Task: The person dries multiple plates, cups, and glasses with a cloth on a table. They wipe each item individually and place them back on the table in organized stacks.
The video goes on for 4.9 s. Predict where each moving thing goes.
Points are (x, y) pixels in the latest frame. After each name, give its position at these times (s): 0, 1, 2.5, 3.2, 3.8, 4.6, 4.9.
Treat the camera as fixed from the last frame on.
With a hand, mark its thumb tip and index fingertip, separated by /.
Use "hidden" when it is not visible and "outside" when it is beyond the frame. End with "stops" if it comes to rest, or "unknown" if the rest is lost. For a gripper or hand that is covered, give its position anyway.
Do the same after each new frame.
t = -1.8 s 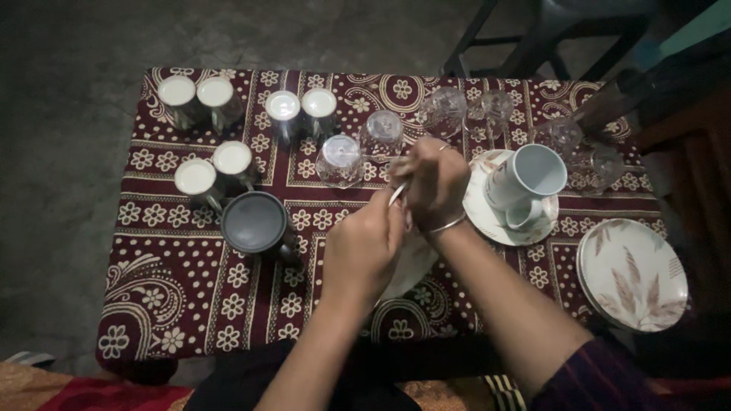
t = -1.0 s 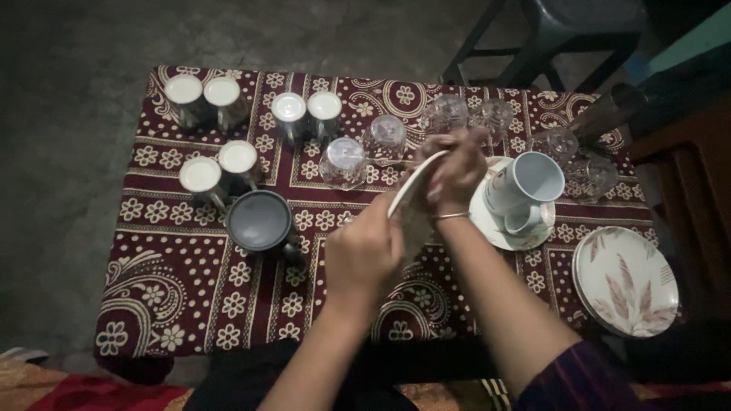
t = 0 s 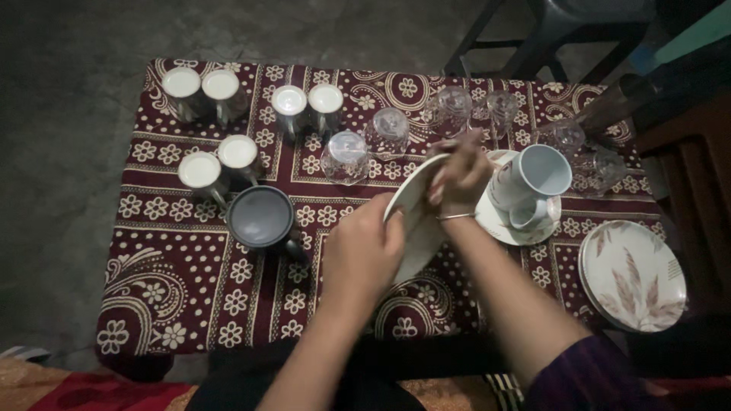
white plate with leaf pattern: (416, 223) (414, 228) (410, 215) (402, 224) (404, 209) (414, 216) (414, 216)
red and beige striped cloth: (443, 169) (437, 180) (430, 182) (445, 278) (485, 277) (591, 244) (632, 239)
clear drinking glass: (345, 156) (345, 156) (345, 156) (345, 156) (345, 156) (353, 155) (348, 139)
left hand: (393, 216)/(393, 198) (395, 218)/(398, 203) (383, 207)/(385, 206) (361, 228)/(345, 225) (367, 222)/(349, 217) (387, 176)/(358, 140) (407, 143)/(362, 112)
right hand: (473, 133)/(435, 143) (466, 141)/(435, 161) (461, 142)/(431, 172) (441, 241)/(437, 247) (487, 228)/(476, 236) (605, 204)/(564, 203) (663, 193)/(611, 191)

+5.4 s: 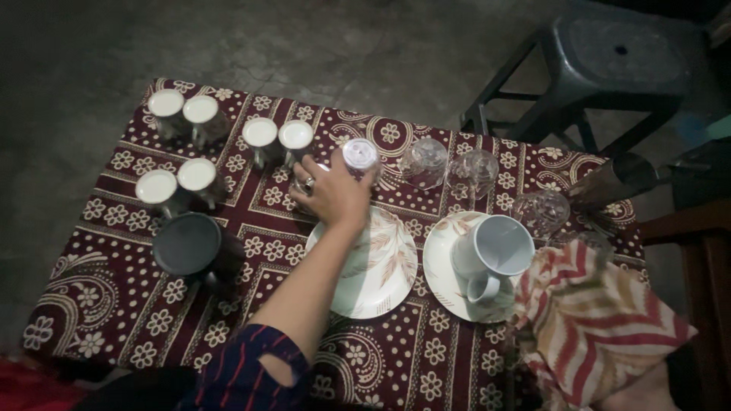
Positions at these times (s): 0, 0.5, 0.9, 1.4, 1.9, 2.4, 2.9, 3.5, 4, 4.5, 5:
red and beige striped cloth: (594, 322) (610, 314) (630, 313) (582, 327) (348, 258) (380, 271) (372, 247) (312, 226) (358, 258) (281, 220) (325, 330)
large black mug: (194, 250) (194, 250) (194, 250) (198, 246) (312, 300) (310, 301) (302, 305) (279, 282) (300, 270) (250, 275) (278, 270)
left hand: (377, 169)/(338, 153) (389, 163)/(348, 134) (365, 241)/(348, 193) (234, 260)/(171, 208) (302, 268)/(311, 257) (272, 254)/(294, 236) (286, 240)/(286, 284) (263, 240)/(264, 260) (256, 224)/(252, 259) (240, 222)/(261, 233) (235, 215)/(246, 238)
right hand: (651, 281)/(584, 264) (686, 277)/(602, 251) (722, 281)/(616, 245) (674, 293)/(565, 256) (387, 254)/(383, 220) (351, 255)/(332, 262) (389, 246)/(382, 243) (309, 231)/(322, 189) (357, 212)/(308, 224) (261, 255)/(259, 202) (337, 230)/(279, 227)

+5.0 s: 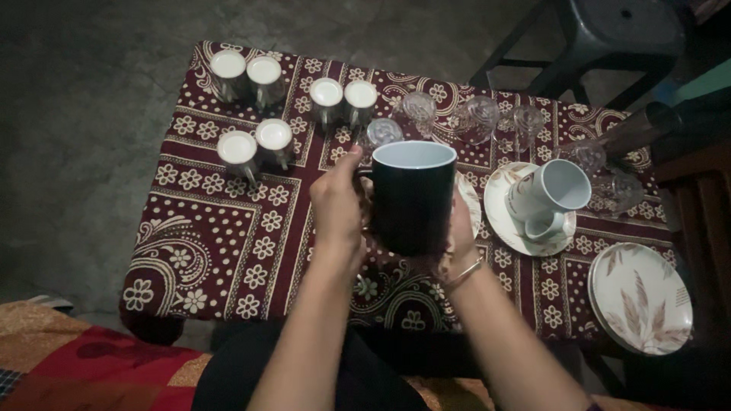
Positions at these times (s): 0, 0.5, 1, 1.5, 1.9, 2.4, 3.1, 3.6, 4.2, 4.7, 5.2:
red and beige striped cloth: (440, 253) (453, 190) (402, 204) (418, 207) (432, 209) (450, 178) (408, 219) (398, 192) (407, 198) (413, 202) (410, 174)
large black mug: (411, 196) (395, 177) (372, 196) (414, 206) (409, 209) (399, 177) (377, 219) (371, 214) (397, 226) (392, 197) (375, 189)
left hand: (351, 154)/(364, 175) (367, 164)/(359, 195) (380, 172)/(365, 197) (396, 188)/(390, 203) (386, 176)/(379, 194) (434, 195)/(419, 215) (364, 173)/(354, 192) (358, 171)/(352, 190) (400, 186)/(395, 188) (376, 166)/(370, 187) (354, 153)/(349, 177)
right hand: (446, 165)/(389, 166) (476, 170)/(447, 170) (416, 187)/(392, 212) (408, 256)/(422, 257) (416, 174)/(439, 185) (456, 135)/(447, 156) (427, 238)/(408, 230) (433, 219)/(400, 189) (391, 240)/(382, 238) (422, 181)/(417, 188) (467, 191)/(402, 177)

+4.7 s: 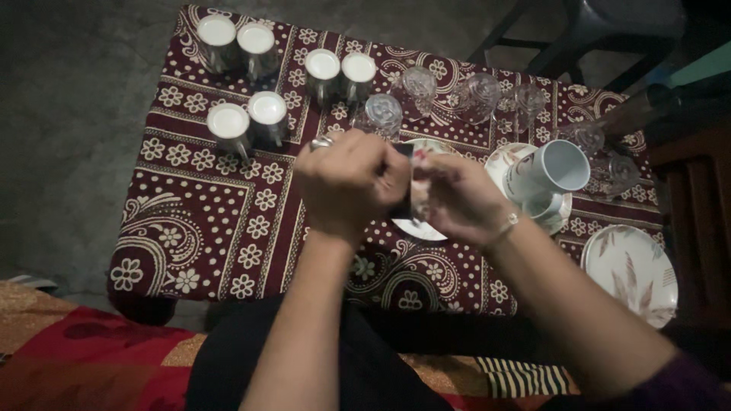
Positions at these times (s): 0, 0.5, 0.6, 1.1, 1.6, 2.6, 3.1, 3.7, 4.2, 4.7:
red and beige striped cloth: (420, 183) (422, 152) (408, 167) (442, 171) (472, 175) (456, 180) (450, 182) (410, 192) (438, 180) hidden
large black mug: (401, 177) (382, 168) (385, 181) (405, 194) (401, 184) (410, 189) (426, 171) (396, 187) (407, 207) (399, 206)
left hand: (385, 143)/(377, 166) (361, 128)/(354, 155) (359, 129)/(356, 151) (388, 144)/(381, 171) (380, 142)/(371, 168) (384, 137)/(378, 162) (419, 160)/(401, 184) (378, 121)/(366, 162) (409, 161)/(401, 172) (395, 138)/(388, 159)
right hand: (429, 161)/(424, 168) (486, 169)/(412, 156) (425, 192)/(396, 185) (386, 246)/(378, 226) (487, 153)/(483, 142) (400, 241)/(388, 223) (441, 126)/(413, 152) (383, 197)/(393, 220) (437, 214)/(428, 210) (386, 245)/(384, 239)

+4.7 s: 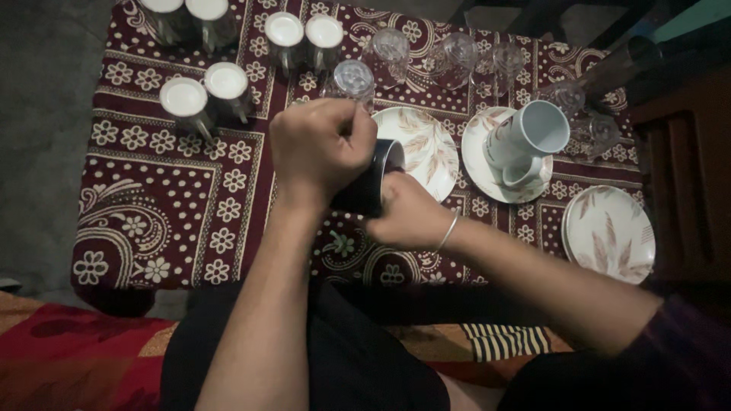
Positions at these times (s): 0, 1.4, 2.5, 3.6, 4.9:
red and beige striped cloth: hidden hidden (417, 138) (469, 163) (466, 156)
large black mug: (370, 179) (382, 179) (381, 139) (415, 149) (404, 159)
left hand: (360, 103)/(356, 128) (392, 115)/(385, 140) (360, 88)/(356, 124) (354, 105)/(351, 128) (342, 113)/(331, 146)
right hand: (362, 221)/(359, 215) (409, 208)/(412, 201) (450, 116)/(424, 110) (477, 111)/(404, 101) (430, 125)/(400, 104)

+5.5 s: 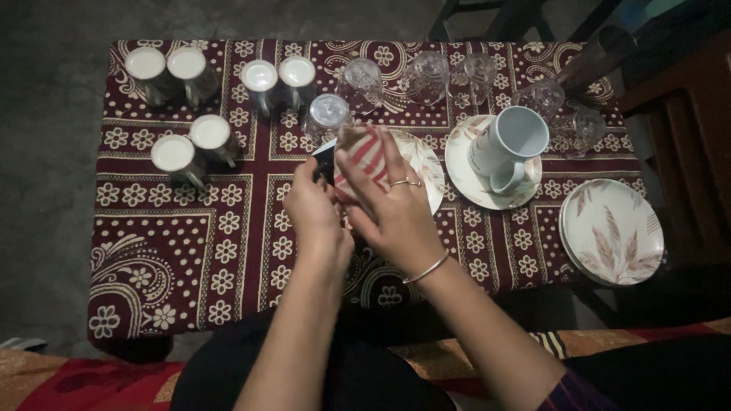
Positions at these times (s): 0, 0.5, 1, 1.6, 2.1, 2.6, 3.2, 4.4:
red and beige striped cloth: (363, 160) (407, 188) (414, 228) (624, 193) (627, 190) (624, 190) (626, 189) (729, 196)
large black mug: (329, 162) (367, 166) (389, 162) (376, 152) (386, 162) (384, 166) (390, 170) (368, 164)
left hand: (304, 160)/(316, 160) (312, 156)/(320, 180) (361, 167)/(364, 203) (379, 173)/(393, 193) (392, 188)/(403, 199) (389, 196)/(400, 206) (403, 199)/(408, 208) (363, 222)/(331, 209)
right hand: (348, 206)/(341, 152) (396, 152)/(392, 118) (412, 168)/(387, 192) (641, 159)/(613, 157) (641, 155)/(613, 150) (641, 160)/(610, 157) (642, 159)/(610, 157) outside

